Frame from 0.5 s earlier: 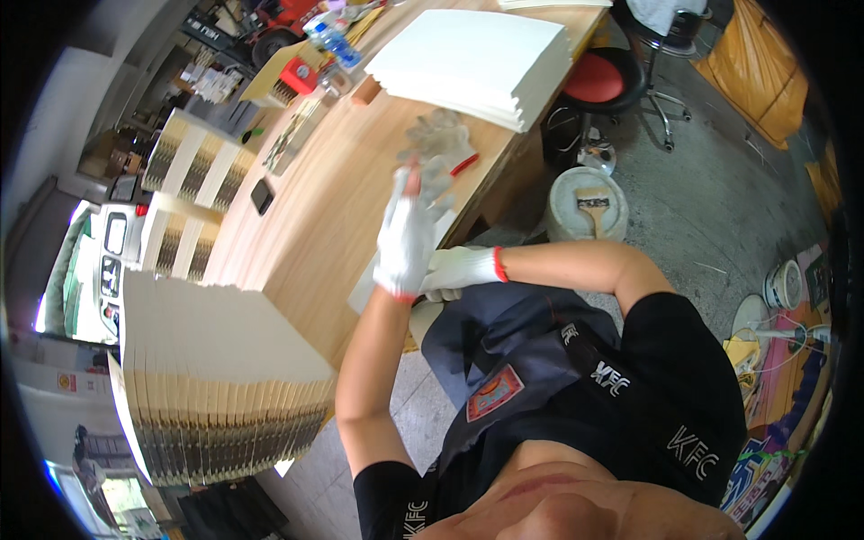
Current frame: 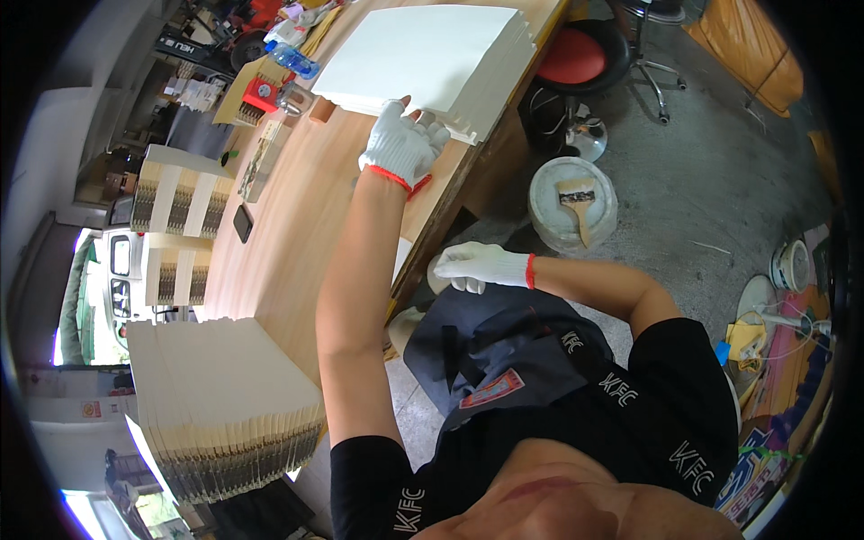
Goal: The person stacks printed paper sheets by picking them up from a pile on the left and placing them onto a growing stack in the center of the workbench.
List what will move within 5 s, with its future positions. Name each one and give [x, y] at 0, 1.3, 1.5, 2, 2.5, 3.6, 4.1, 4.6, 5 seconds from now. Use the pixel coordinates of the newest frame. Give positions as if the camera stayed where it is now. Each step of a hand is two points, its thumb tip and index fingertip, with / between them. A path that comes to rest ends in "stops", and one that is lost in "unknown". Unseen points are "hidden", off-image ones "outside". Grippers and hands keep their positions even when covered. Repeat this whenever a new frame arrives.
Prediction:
batch of printed paper sheets: [416, 57] [411, 54] [410, 49] [337, 215] [336, 256] [342, 264] stops
left hand: [401, 102]/[419, 111] [401, 90]/[415, 89] [398, 85]/[408, 81] [285, 282]/[291, 266] [327, 320]/[318, 318] [365, 340]/[333, 339] [365, 340]/[331, 338] [365, 342]/[332, 340] [371, 342]/[334, 328]
right hand: [437, 272]/[444, 280] [502, 99]/[481, 73] [544, 48]/[526, 20] [373, 164]/[375, 172] [363, 220]/[383, 201] [398, 255]/[383, 212] stops

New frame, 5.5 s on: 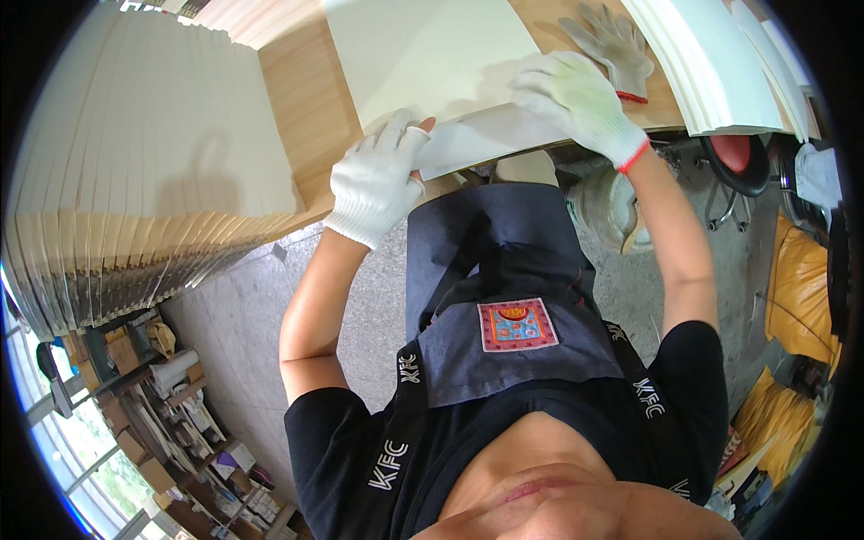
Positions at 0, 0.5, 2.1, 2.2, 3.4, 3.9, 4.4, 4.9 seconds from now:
batch of printed paper sheets: [425, 51] [431, 52] [467, 52] [470, 49] [435, 34] [423, 19] outside hidden
spare gray work glove with red cuff: [613, 49] [613, 49] [386, 171] [386, 169] [613, 53] [613, 53] [613, 53] hidden
left hand: [417, 165]/[421, 131] [402, 118]/[383, 119] [500, 82]/[480, 67] [494, 82]/[478, 68] [374, 143]/[378, 133] [360, 104]/[369, 99] [90, 194]/[96, 126] unknown
right hand: [526, 106]/[520, 73] [501, 80]/[522, 75] [382, 147]/[376, 142] [381, 147]/[375, 143] [545, 86]/[521, 59] outside/[476, 10] unknown

